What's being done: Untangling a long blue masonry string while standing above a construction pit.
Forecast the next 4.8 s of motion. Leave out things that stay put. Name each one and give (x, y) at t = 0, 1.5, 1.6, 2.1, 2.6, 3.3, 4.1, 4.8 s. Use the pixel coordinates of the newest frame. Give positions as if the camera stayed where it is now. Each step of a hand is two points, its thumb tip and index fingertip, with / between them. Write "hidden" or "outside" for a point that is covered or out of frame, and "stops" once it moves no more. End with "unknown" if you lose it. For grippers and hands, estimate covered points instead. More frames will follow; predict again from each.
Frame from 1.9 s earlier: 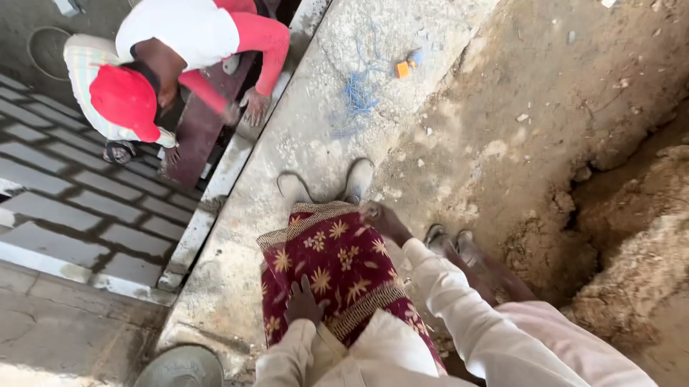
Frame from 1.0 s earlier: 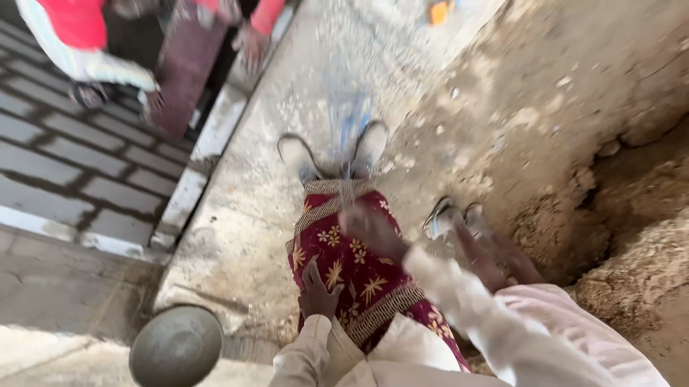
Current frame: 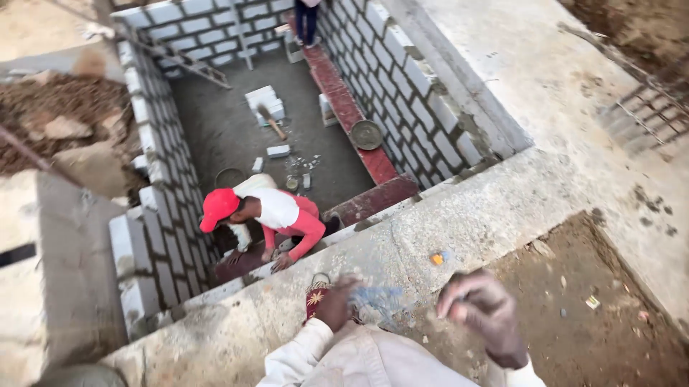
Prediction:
tangled blue masonry string: (377, 299) (372, 272) (352, 270) (345, 325) (314, 325) (297, 340) (287, 279) (314, 300)
right hand: (454, 309)/(453, 295) (400, 269)/(393, 269) (377, 277)/(371, 277) (328, 350)/(311, 348) (345, 299)/(341, 284) (371, 320)/(376, 319) (448, 236)/(445, 237) (330, 276)/(338, 275)

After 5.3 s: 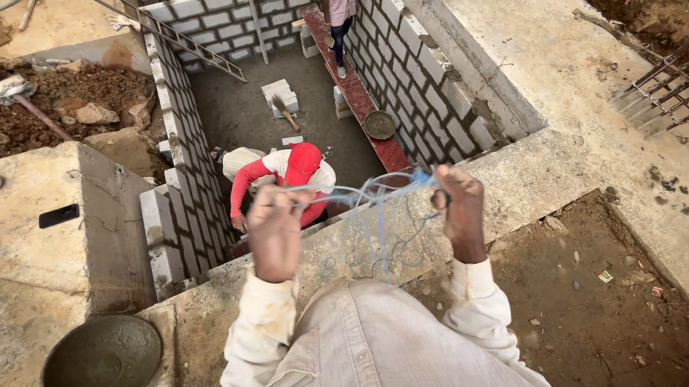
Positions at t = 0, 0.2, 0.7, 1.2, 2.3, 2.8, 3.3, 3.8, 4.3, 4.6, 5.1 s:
tangled blue masonry string: (371, 199) (394, 183) (406, 197) (388, 215) (349, 198) (330, 224) (294, 226) (285, 231) (185, 248) (182, 267) (300, 249)
left hand: (284, 197)/(292, 199) (212, 189)/(228, 196) (327, 210)/(319, 196) (372, 209)/(374, 208) (292, 192)/(304, 206) (287, 183)/(319, 170) (244, 196)/(272, 188) (206, 200)/(228, 217) (38, 277)/(63, 288) (126, 263)/(142, 254) (280, 254)/(293, 265)
right hand: (440, 170)/(435, 183) (475, 167)/(470, 184) (444, 179)/(443, 200) (434, 191)/(432, 211) (495, 163)/(485, 172) (452, 202)/(448, 204) (379, 211)/(378, 209) (380, 215)/(378, 214) (543, 193)/(543, 190) (581, 210)/(591, 200) (325, 237)/(325, 238)

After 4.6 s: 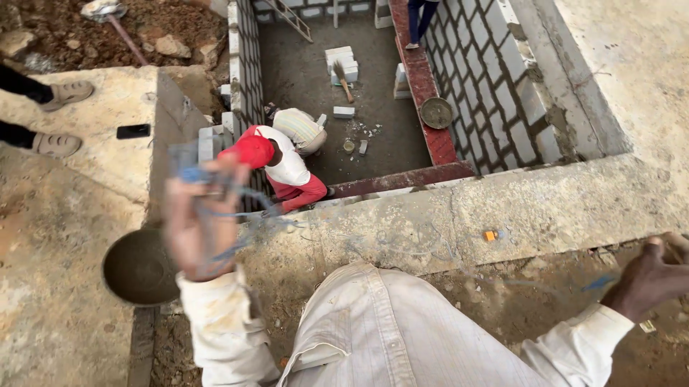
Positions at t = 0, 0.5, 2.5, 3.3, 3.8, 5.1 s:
tangled blue masonry string: (231, 204) (344, 213) (376, 207) (323, 229) (327, 235) (328, 229)
left hand: (182, 188)/(197, 183) (325, 214)/(335, 227) (140, 199)/(145, 203) (311, 225)/(315, 228) (317, 225)/(327, 234) (334, 230)/(333, 231)
right hand: (647, 241)/(663, 233) (372, 207)/(369, 209) (661, 267)/(656, 274) (340, 235)/(342, 228) (338, 226)/(341, 221) (346, 225)/(352, 209)

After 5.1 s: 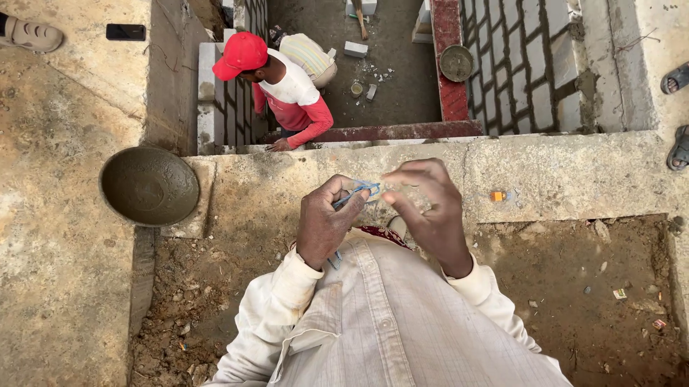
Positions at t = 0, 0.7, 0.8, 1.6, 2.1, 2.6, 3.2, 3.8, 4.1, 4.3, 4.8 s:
tangled blue masonry string: (362, 191) (358, 204) (374, 208) (364, 200) (358, 199) (377, 212) (445, 242) (483, 345) (528, 329) (544, 306) (543, 229)
left hand: (365, 193)/(362, 193) (367, 201)/(366, 202) (370, 204)/(372, 203) (345, 194)/(345, 204) (344, 196)/(336, 201) (364, 202)/(359, 193) (412, 237)/(418, 230) (471, 345)/(469, 335) (536, 331)/(530, 323) (545, 302)/(541, 296) (535, 216)/(534, 210)
right hand: (386, 191)/(394, 174) (371, 204)/(378, 195) (373, 202)/(380, 199) (468, 174)/(430, 162) (509, 170)/(501, 185) (383, 202)/(382, 190) (497, 208)/(487, 206) outside (627, 339)/(616, 322) (563, 316)/(557, 297) outside

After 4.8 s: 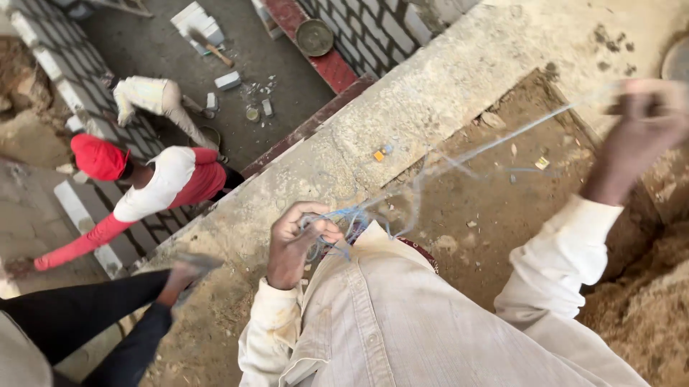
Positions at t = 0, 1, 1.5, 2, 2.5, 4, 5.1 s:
tangled blue masonry string: (361, 213) (340, 210) (349, 224) (360, 218) (362, 218) (351, 164) (349, 182)
left hand: (323, 219)/(328, 210) (318, 238)/(304, 243) (353, 229)/(351, 232) (364, 229)/(362, 229) (358, 219)/(357, 219) (366, 221)/(362, 219) (359, 195)/(342, 191)
right hand: (599, 88)/(599, 86) (350, 193)/(351, 189) (356, 218)/(350, 215) (361, 74)/(363, 77) (368, 134)/(360, 128) (357, 155)/(361, 157) (356, 177)/(362, 171)

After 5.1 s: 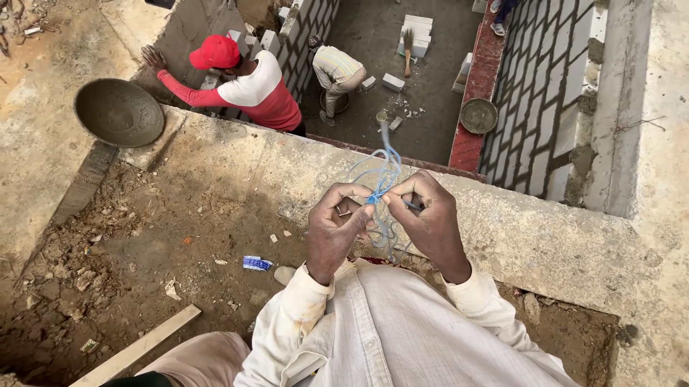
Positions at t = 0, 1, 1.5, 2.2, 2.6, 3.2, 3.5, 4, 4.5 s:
tangled blue masonry string: (379, 193) (369, 225) (343, 234) (360, 217) (359, 223) (357, 223) (330, 211) (353, 231) (368, 209)
left hand: (373, 209)/(368, 193) (365, 223)/(366, 225) (348, 243)/(340, 246) (356, 225)/(354, 217) (345, 222)/(343, 222) (347, 213)/(355, 223) (319, 205)/(329, 213) (351, 217)/(350, 214) (359, 221)/(362, 212)
right hand: (387, 196)/(395, 198) (380, 211)/(391, 215) (348, 243)/(355, 239) (370, 217)/(367, 208) (369, 220)/(360, 207) (372, 216)/(377, 208) (419, 219)/(416, 209) (362, 219)/(361, 213) (383, 196)/(378, 200)

